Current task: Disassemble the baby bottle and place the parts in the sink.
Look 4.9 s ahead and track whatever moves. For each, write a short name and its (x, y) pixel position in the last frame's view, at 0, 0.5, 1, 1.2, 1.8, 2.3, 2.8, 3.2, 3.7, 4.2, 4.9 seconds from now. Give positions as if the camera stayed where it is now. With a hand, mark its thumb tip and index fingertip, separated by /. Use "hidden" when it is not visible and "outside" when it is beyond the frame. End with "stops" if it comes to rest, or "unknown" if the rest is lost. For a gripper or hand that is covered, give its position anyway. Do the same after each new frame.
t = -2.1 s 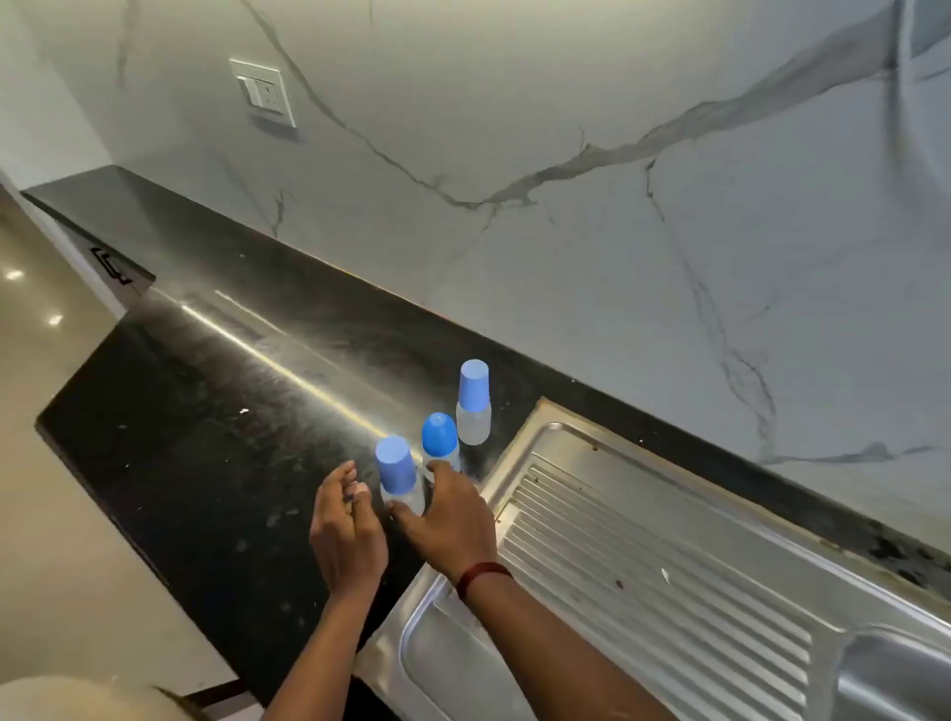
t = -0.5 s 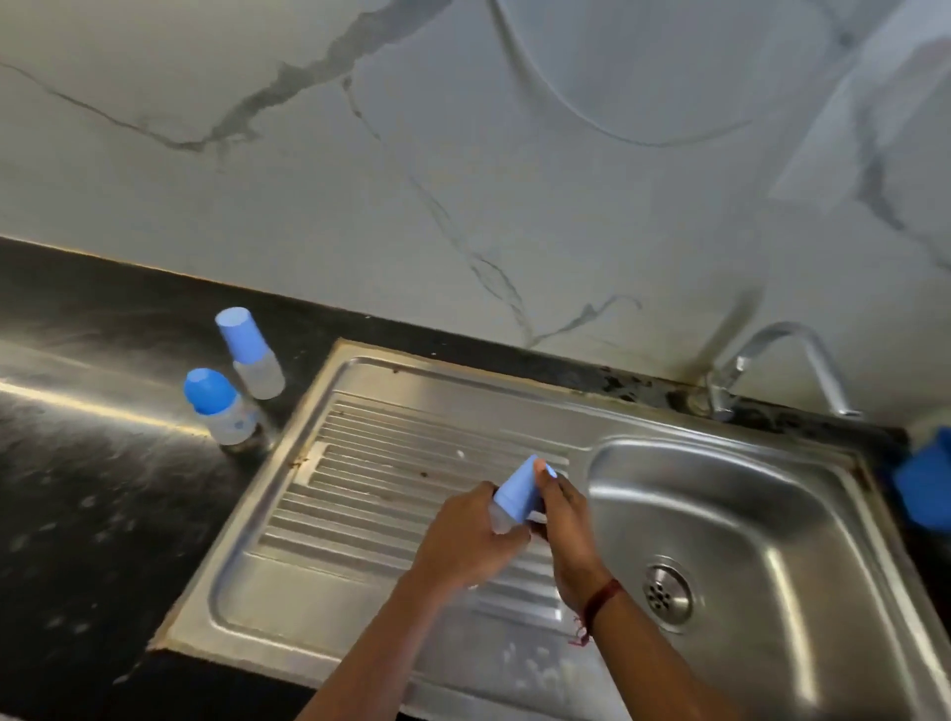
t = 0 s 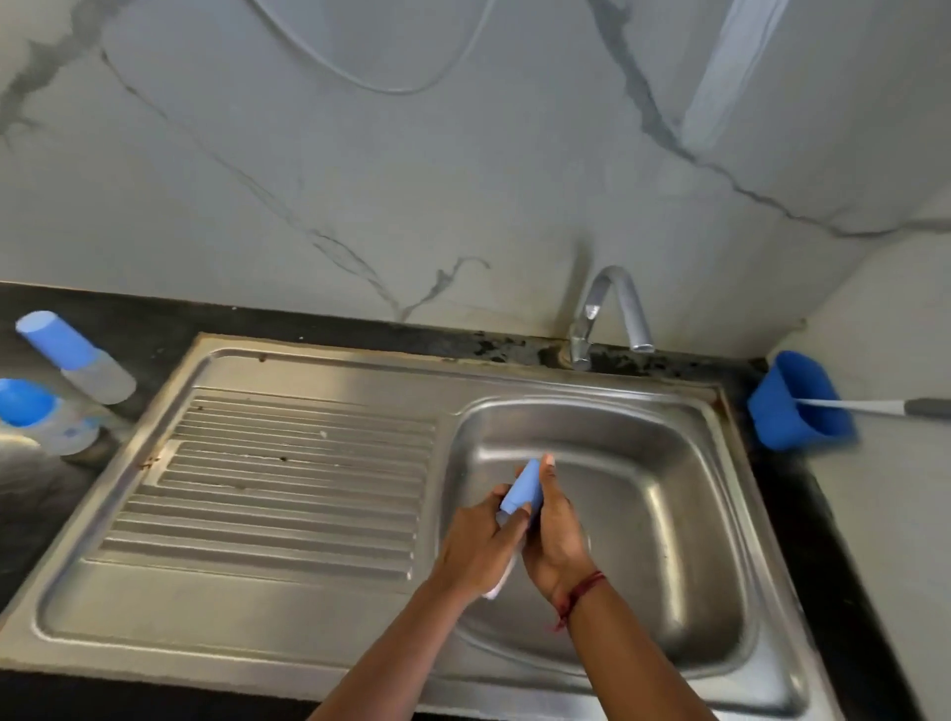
small clear bottle body: (499, 572) (542, 564) (517, 544) (518, 537) (529, 536) (541, 518) (541, 527) (535, 535) (538, 537) (535, 540) (506, 542)
light blue bottle cap: (528, 482) (600, 485) (615, 510) (614, 500) (617, 495) (552, 540) stops
light blue screw ring: (516, 504) (557, 516) (524, 500) (523, 496) (534, 497) (555, 504) (561, 522) (558, 525) (555, 533) (556, 538) (588, 534)
clear silicone nipple: hidden (573, 502) (530, 485) (529, 481) (542, 484) (552, 494) (563, 505) (573, 514) (575, 523) (588, 529) (604, 536)
left hand: (525, 506)/(527, 507) (572, 522)/(554, 535) (532, 504)/(520, 508) (531, 499)/(520, 503) (547, 500)/(530, 504) (574, 517)/(539, 511) (563, 549)/(541, 521) (564, 558)/(542, 529) (562, 564)/(542, 534) (561, 569)/(541, 535) (530, 545)/(497, 534)
right hand: (545, 457)/(506, 476) (616, 463)/(589, 477) (613, 519)/(625, 520) (611, 508)/(627, 506) (624, 501)/(638, 493) (553, 477)/(564, 506) (547, 499)/(555, 519) (555, 529)/(552, 520) (549, 528)/(549, 527) (546, 522)/(546, 530) (581, 547)/(585, 528)

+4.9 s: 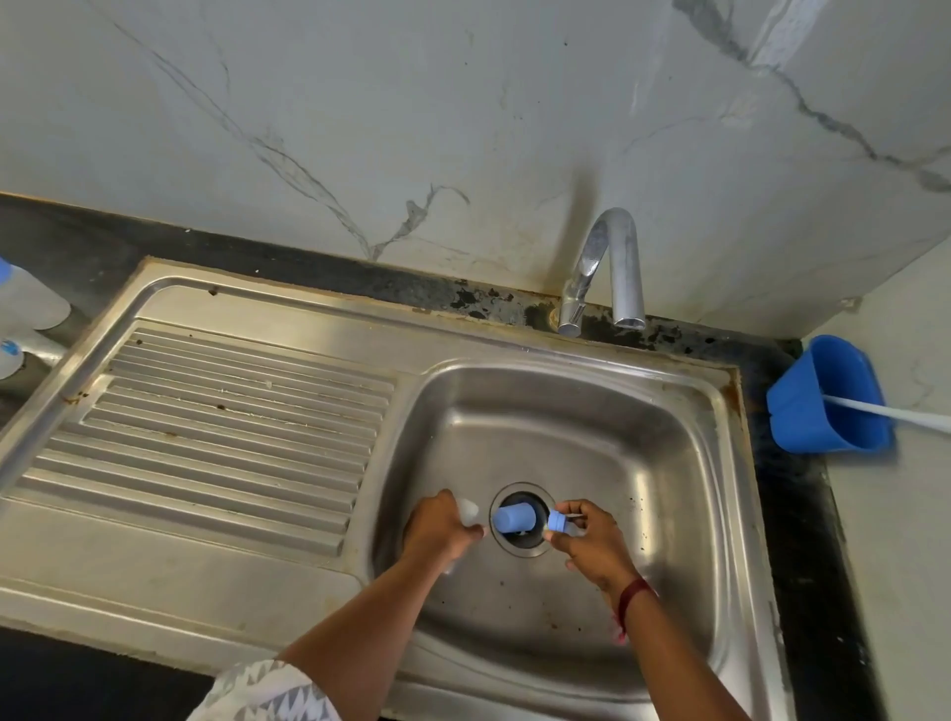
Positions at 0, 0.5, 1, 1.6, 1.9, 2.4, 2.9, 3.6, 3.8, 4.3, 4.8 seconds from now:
small clear bottle body: (465, 519) (470, 515) hidden hidden hidden hidden hidden hidden (488, 524) stops
light blue screw ring: (556, 522) (543, 519) (533, 511) (520, 502) (522, 504) (524, 502) (532, 513) (532, 536) (549, 549) (524, 542) (524, 542)
clear silicone nipple: (574, 526) (562, 524) (555, 516) (539, 508) (539, 510) (507, 498) (512, 508) (496, 533) (482, 530) (458, 534) hidden
left hand: (490, 527)/(458, 509) (488, 520)/(452, 502) (508, 503)/(504, 488) (519, 505)/(518, 474) (518, 506)/(525, 484) (521, 509)/(526, 482) (529, 523)/(533, 491) (526, 542)/(512, 530) (509, 548)/(494, 529) (464, 553)/(466, 532) (397, 535)/(404, 512)
right hand: (545, 535)/(554, 515) (532, 531)/(545, 510) (531, 527)/(531, 498) (531, 515)/(532, 501) (531, 514)/(534, 504) (526, 512)/(532, 507) (536, 528)/(540, 513) (529, 564)/(529, 525) (539, 563)/(549, 542) (569, 551)/(560, 533) (473, 521)/(444, 508)

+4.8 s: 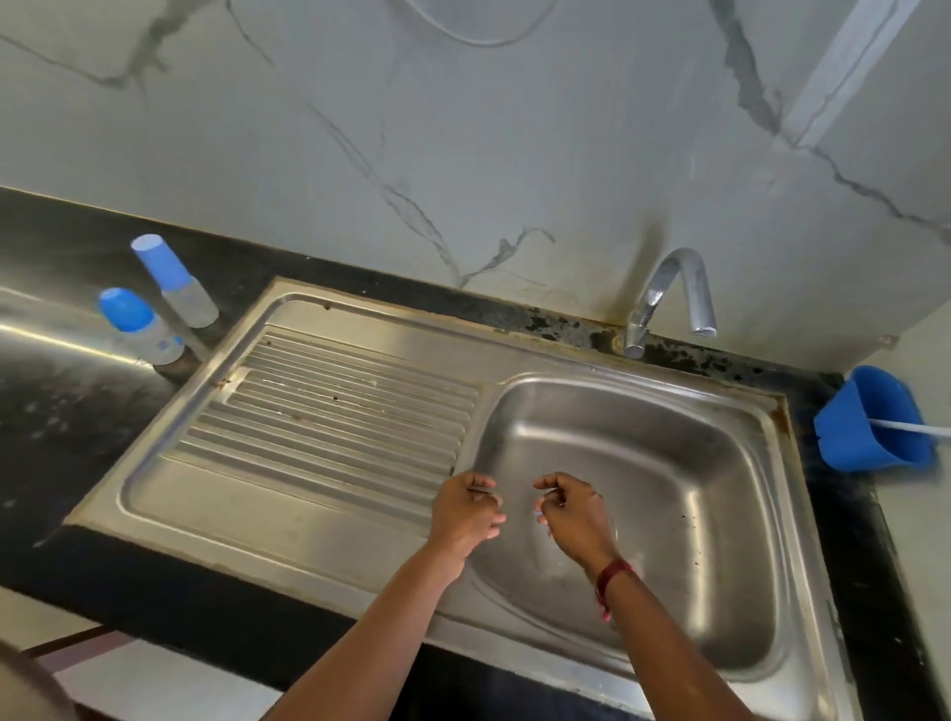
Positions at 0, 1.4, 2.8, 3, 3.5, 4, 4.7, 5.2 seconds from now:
printed clear bottle body: (157, 342) (161, 344) (444, 459) (485, 478) (557, 528) (540, 532) (533, 555) (532, 554)
bright blue domed cap: (123, 308) (75, 277) (422, 413) (486, 427) (599, 465) (589, 461) (637, 557) (580, 579)
bright blue screw ring: (138, 323) (74, 284) (408, 428) (472, 442) (591, 475) (562, 473) (563, 498) (559, 496)
left hand: (489, 511)/(495, 492) (114, 355)/(99, 327) (451, 442)/(444, 455) (504, 450)/(496, 465) (590, 484)/(583, 499) (571, 478)/(563, 497) (550, 501)/(548, 519) (550, 507)/(531, 523)
right hand: (554, 505)/(531, 490) (105, 323)/(152, 285) (456, 415)/(442, 424) (503, 423)/(486, 434) (591, 455)/(569, 473) (583, 442)/(570, 462) (613, 548)/(627, 562) (668, 551)/(664, 562)

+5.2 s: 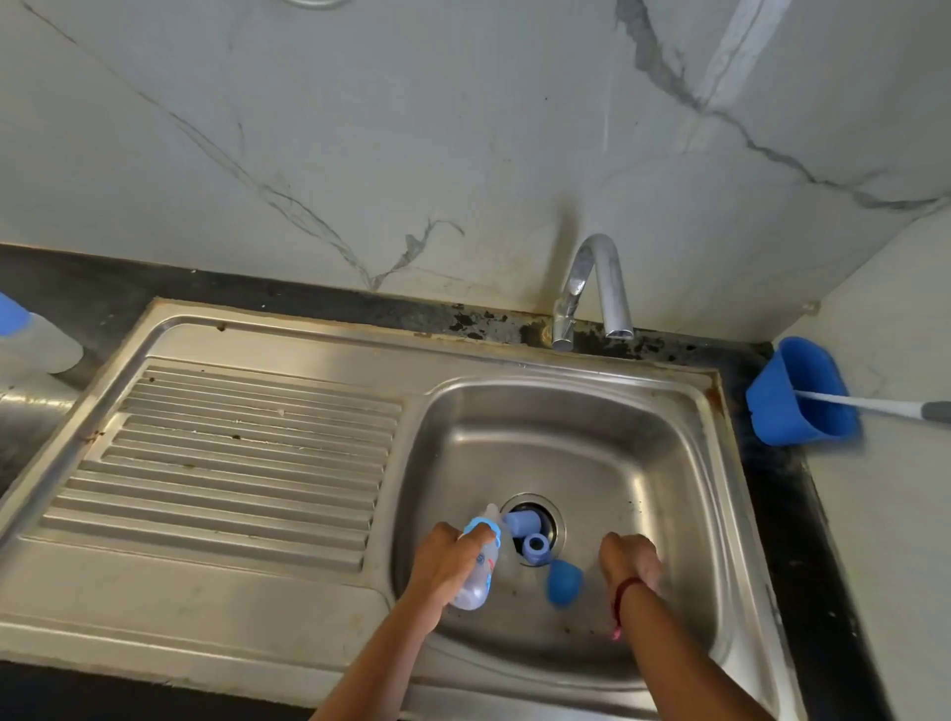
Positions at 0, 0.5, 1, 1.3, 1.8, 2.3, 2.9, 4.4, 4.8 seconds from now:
printed clear bottle body: (475, 572) (493, 560) (502, 560) (492, 569) (489, 549) (490, 549) (472, 548) (483, 589) (483, 589)
bright blue screw ring: (483, 529) (516, 530) (527, 546) (521, 540) (515, 547) (516, 548) (534, 543) (509, 536) (513, 537)
clear silicone nipple: (492, 511) (531, 515) (548, 524) (543, 526) (543, 543) (543, 547) (555, 548) (529, 536) (530, 535)
left hand: (485, 528)/(469, 544) (527, 553)/(507, 535) (542, 577)/(503, 543) (531, 576)/(500, 555) (519, 587)/(503, 538) (513, 584)/(499, 528) (480, 553)/(450, 534) (507, 538)/(515, 515) (512, 537)/(515, 514)
right hand: (614, 549)/(611, 559) (528, 513)/(518, 534) (511, 518)/(508, 527) (518, 540)/(522, 510) (514, 558)/(515, 536) (515, 551)/(516, 540) (524, 557)/(532, 533) (523, 537)/(523, 523) (527, 534)/(526, 529)

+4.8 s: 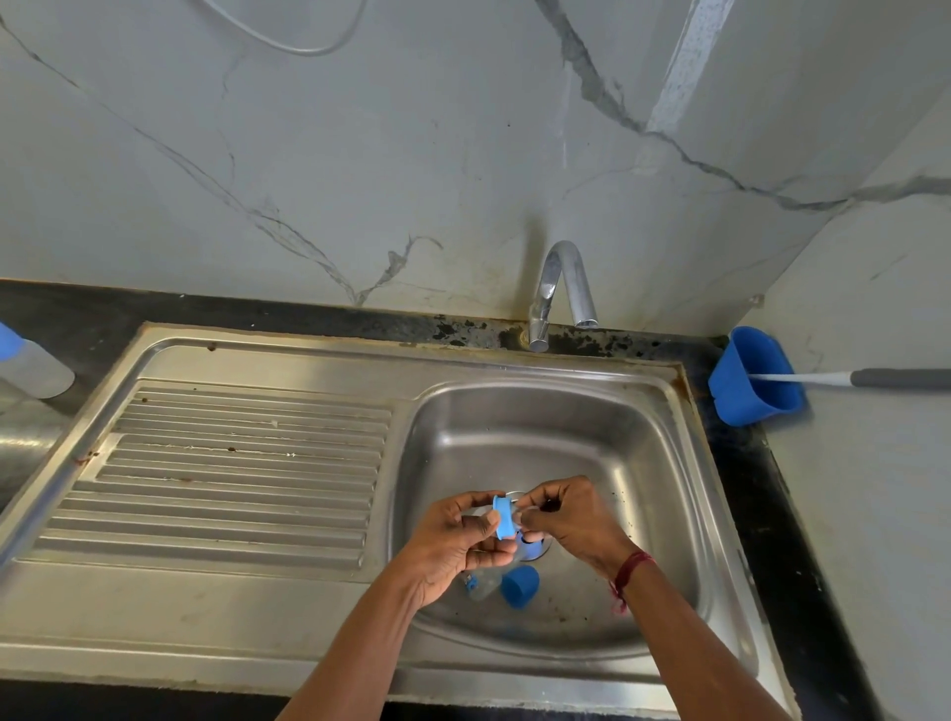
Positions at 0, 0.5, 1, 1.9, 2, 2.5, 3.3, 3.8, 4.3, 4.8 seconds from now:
bright blue screw ring: (504, 517) (498, 521) (507, 524) (504, 516) (506, 521) (528, 548) (552, 566) stops
clear silicone nipple: (520, 517) (513, 520) (486, 520) (486, 517) (489, 522) (489, 544) (457, 527) hidden hidden hidden
left hand: (503, 518)/(505, 500) (495, 521)/(500, 506) (508, 530)/(508, 509) (510, 533)/(502, 499) (513, 537)/(506, 505) (503, 564)/(502, 541) (464, 539)/(467, 525) (445, 508)/(445, 495) (297, 482)/(290, 469) (63, 413)/(51, 411)
right hand: (517, 516)/(515, 512) (513, 518)/(507, 513) (523, 528)/(518, 517) (515, 520)/(509, 505) (511, 517)/(508, 500) (522, 541)/(524, 531) (552, 567)/(558, 550) (529, 496)/(518, 487) (377, 443)/(368, 441) (210, 411)/(202, 408)

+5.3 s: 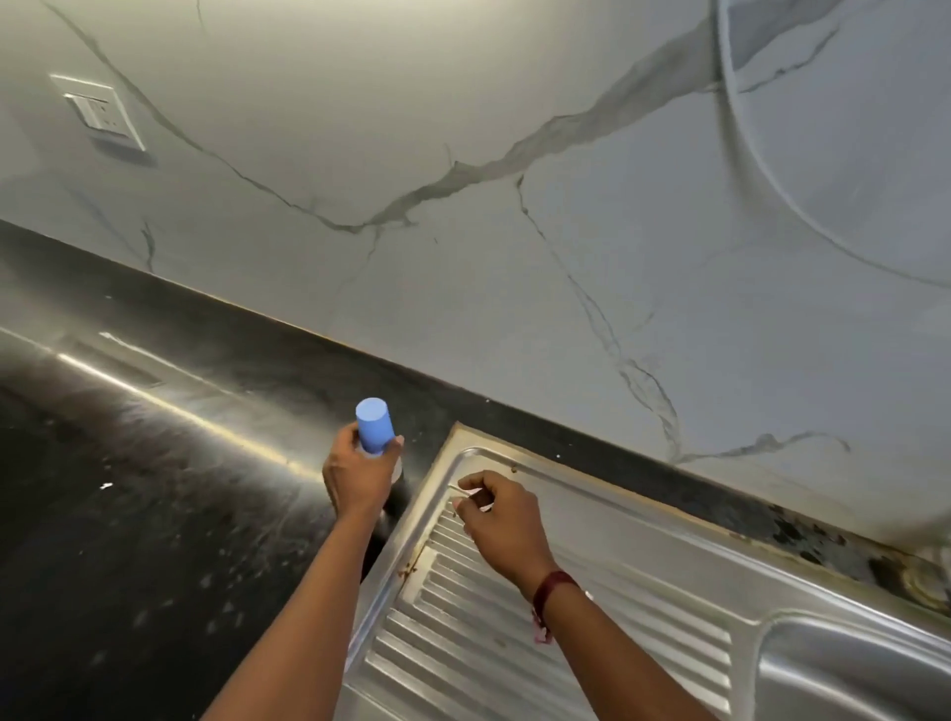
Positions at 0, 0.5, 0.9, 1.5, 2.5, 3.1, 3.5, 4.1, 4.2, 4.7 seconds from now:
tall clear bottle body: (383, 464) (523, 612) outside outside outside outside outside outside outside outside
light blue bottle cap: (373, 421) (546, 531) outside outside outside outside outside outside outside hidden
light blue ring with nipple: (377, 442) (534, 558) outside outside outside outside outside outside outside outside
left hand: (403, 439)/(368, 432) (551, 558)/(548, 554) outside/(726, 710) outside outside outside outside outside outside outside
right hand: (457, 497)/(457, 483) (588, 545)/(581, 550) outside outside outside outside outside outside outside outside

